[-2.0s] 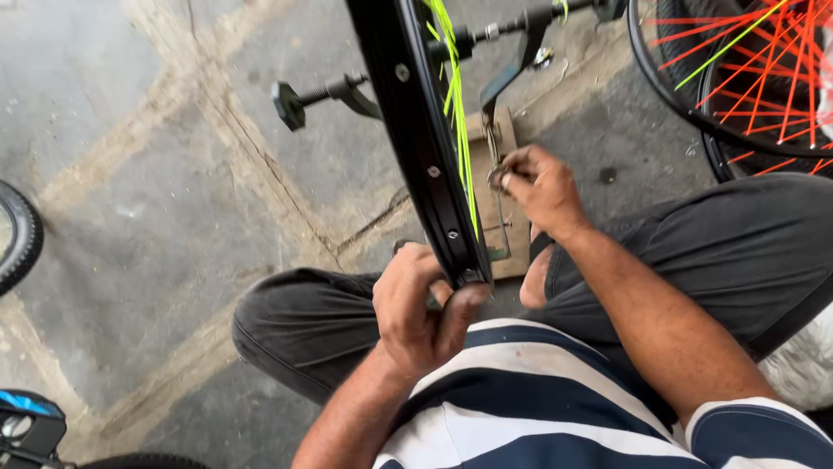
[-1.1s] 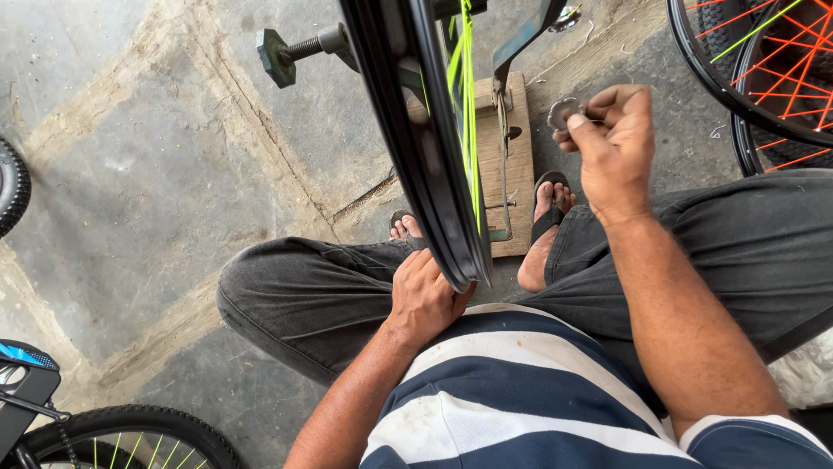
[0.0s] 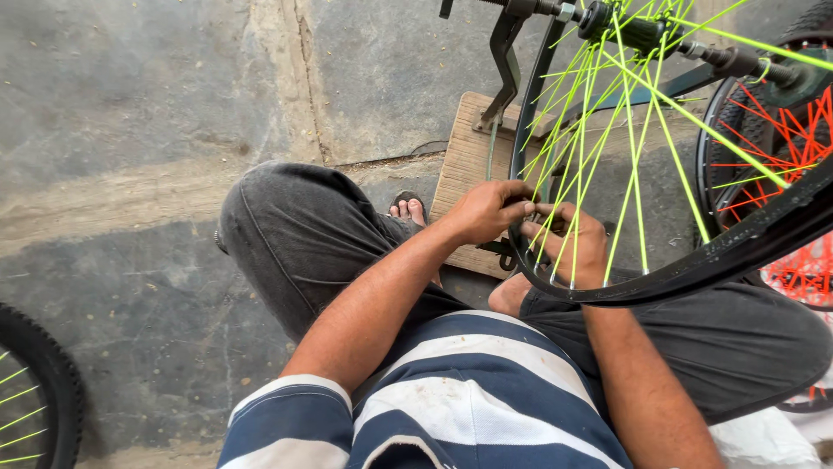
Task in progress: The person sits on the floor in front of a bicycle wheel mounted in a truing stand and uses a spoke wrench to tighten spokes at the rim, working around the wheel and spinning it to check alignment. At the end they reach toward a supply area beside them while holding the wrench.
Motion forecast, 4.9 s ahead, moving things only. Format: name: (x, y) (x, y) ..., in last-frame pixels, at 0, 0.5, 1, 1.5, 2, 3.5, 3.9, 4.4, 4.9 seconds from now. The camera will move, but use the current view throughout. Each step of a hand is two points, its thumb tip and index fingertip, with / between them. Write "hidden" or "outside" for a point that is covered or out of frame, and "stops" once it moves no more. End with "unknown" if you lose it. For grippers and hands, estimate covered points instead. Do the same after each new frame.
round metal spoke wrench: (535, 216) (533, 226) (537, 235) (541, 244) (553, 230) (538, 239) (553, 253) (534, 243) (527, 226)
left hand: (531, 206)/(533, 194) (533, 222)/(540, 209) (542, 228)/(524, 208) (554, 250)/(529, 230) (534, 197)/(533, 186) (554, 249)/(538, 228) (550, 254)/(575, 243) (530, 198)/(527, 181) (531, 203)/(528, 190)
right hand: (528, 231)/(537, 212) (529, 234)/(528, 217) (523, 266)/(532, 251) (550, 275)/(550, 263) (562, 241)/(567, 219) (534, 274)/(542, 266) (564, 294)/(568, 277) (535, 258)/(536, 226) (528, 238)/(528, 213)

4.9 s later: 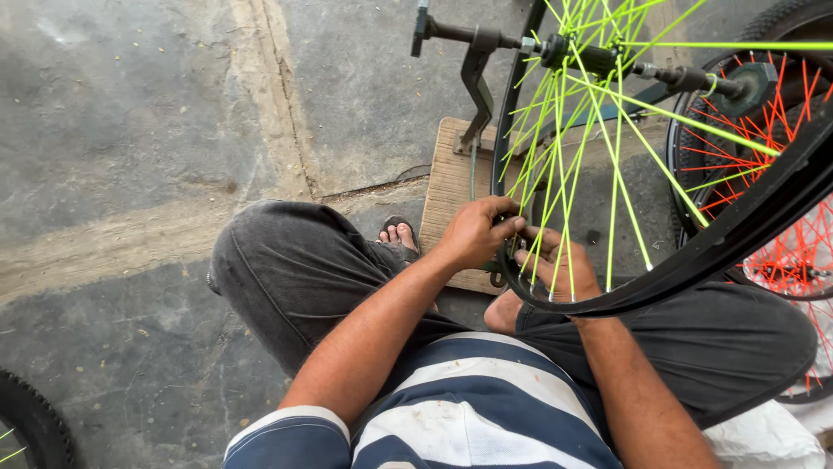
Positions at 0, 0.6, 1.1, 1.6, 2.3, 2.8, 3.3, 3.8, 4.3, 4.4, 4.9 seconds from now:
black bicycle wheel with neon green spokes: (592, 59) (581, 57) (585, 46) (586, 61) (586, 41) (591, 38) (597, 36) (590, 52) (573, 57) (583, 57) (573, 50)
round metal spoke wrench: (518, 244) (522, 247) (526, 250) (509, 246) (512, 230) (513, 227) (514, 223) (510, 252) hidden hidden hidden
left hand: (520, 222)/(516, 209) (536, 242)/(509, 223) (528, 253)/(539, 243) (515, 245)/(511, 226) (532, 230)/(521, 212) unknown
right hand: (520, 256)/(518, 230) (518, 277)/(523, 257) (531, 275)/(539, 250) (541, 310)/(548, 295) (528, 254)/(532, 234) unknown

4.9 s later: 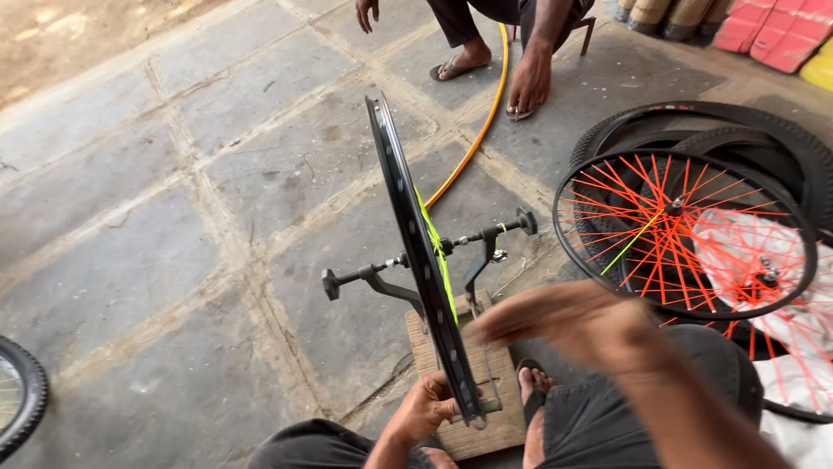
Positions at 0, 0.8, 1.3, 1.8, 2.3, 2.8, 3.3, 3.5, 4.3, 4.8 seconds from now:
black bicycle wheel with neon green spokes: (423, 254) (446, 253) (422, 270) (446, 260) (432, 262) (445, 249) (443, 249) (444, 249) (437, 254) (445, 249)
round metal spoke wrench: hidden hidden hidden (508, 368) (503, 373) (485, 380) (485, 386) (481, 383) (484, 394) (492, 373)
left hand: (472, 398)/(478, 381) (465, 394)/(448, 366) (480, 416)/(462, 397) (478, 438)/(472, 416) (486, 450)/(473, 423) (463, 354)/(451, 335) (463, 357)/(454, 337) (464, 356)/(455, 336) (466, 365)/(454, 339) (467, 355)/(450, 334)
right hand: (636, 324)/(498, 317) (467, 383)/(461, 374) (494, 364)/(494, 351) (510, 360)/(516, 352) (506, 369)/(499, 360) (489, 388)/(482, 372) (484, 389)/(475, 380) (468, 391)/(475, 373) (486, 413)/(479, 388) (490, 375)/(483, 362)

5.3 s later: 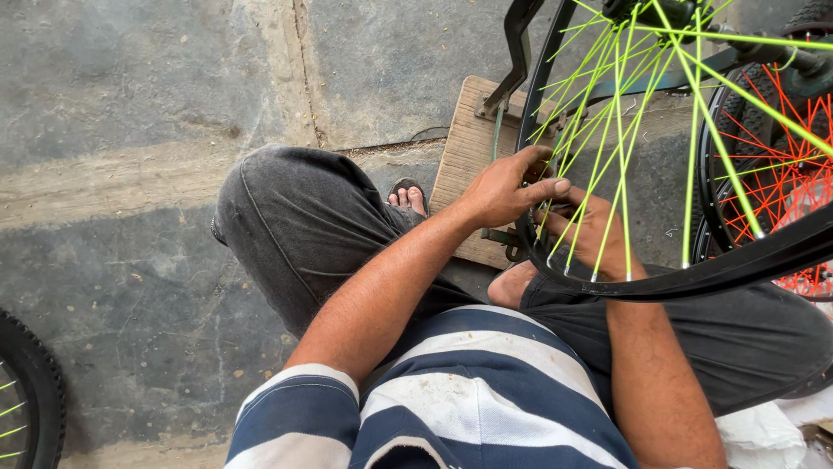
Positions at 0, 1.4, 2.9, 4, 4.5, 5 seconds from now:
round metal spoke wrench: (544, 214) (543, 219) (568, 256) (545, 214) (541, 213) (546, 221)
left hand: (564, 186)/(548, 151) (571, 193)/(555, 156) (599, 192)/(562, 151) (555, 186)/(554, 172) (544, 194)/(544, 180) (548, 236)/(540, 209)
right hand: (539, 216)/(540, 202) (533, 233)/(534, 206) (584, 265)/(558, 230) (538, 228)/(547, 207) (535, 228)/(541, 207) (561, 223)/(559, 211)

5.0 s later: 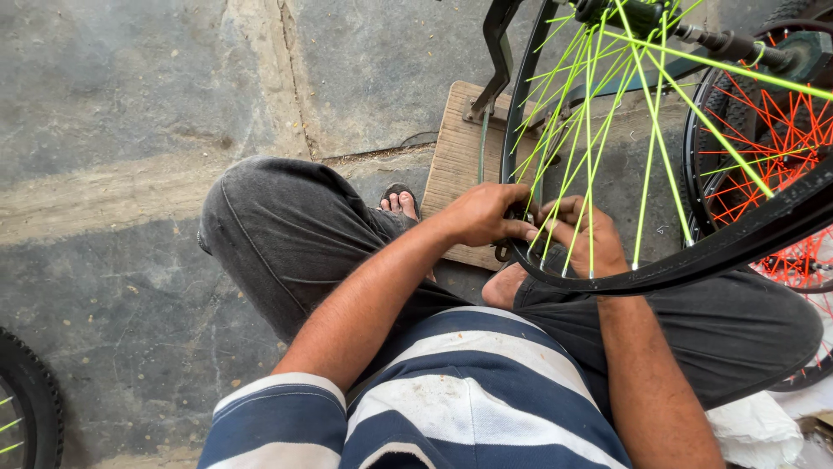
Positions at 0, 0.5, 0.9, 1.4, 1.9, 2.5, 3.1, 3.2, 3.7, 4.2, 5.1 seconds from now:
round metal spoke wrench: (532, 221) (529, 214) (544, 208) (533, 218) hidden hidden hidden hidden hidden hidden (574, 209)
left hand: (534, 237)/(526, 209) (540, 198)/(525, 153) (543, 196)/(528, 145) (546, 199)/(530, 148) (551, 203)/(540, 156) (544, 186)/(536, 141) (544, 172)/(542, 167) (544, 172)/(542, 168) (528, 223)/(524, 204) (525, 186)/(520, 162) (521, 275)/(523, 259)
right hand: (547, 223)/(545, 211) (532, 225)/(529, 205) (544, 212)/(547, 195) (527, 215)/(526, 210) (526, 220)/(524, 189) (504, 205)/(509, 172) (519, 211)/(524, 191) (512, 215)/(525, 187) (530, 220)/(526, 209) (523, 200)/(527, 177) (565, 218)/(566, 207)

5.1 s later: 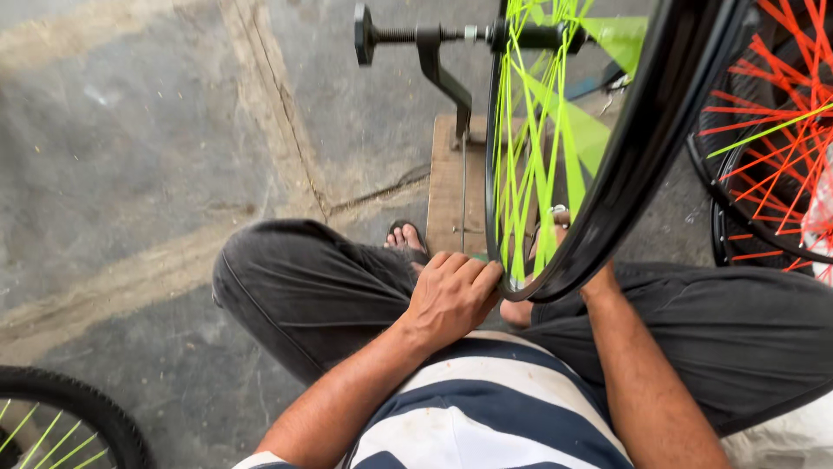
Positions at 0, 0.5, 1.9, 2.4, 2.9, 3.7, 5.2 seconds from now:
black bicycle wheel with neon green spokes: (547, 46) (546, 56) (540, 60) (542, 63) (538, 55) (546, 35) (540, 40)
round metal spoke wrench: (557, 215) (541, 226) (532, 235) (529, 238) (543, 216) (502, 230) (507, 255)
left hand: (495, 290)/(492, 274) (492, 286)/(493, 269) (514, 307)/(504, 285) (489, 285)/(489, 270) (482, 269)/(482, 252) (508, 205)/(491, 158) (506, 201)/(496, 162)
right hand: (549, 226)/(550, 214) (528, 232)/(529, 228) (530, 236)/(527, 235) (526, 233)/(520, 234) (538, 221)/(536, 217) (501, 242)/(508, 215) (516, 255)/(507, 237)

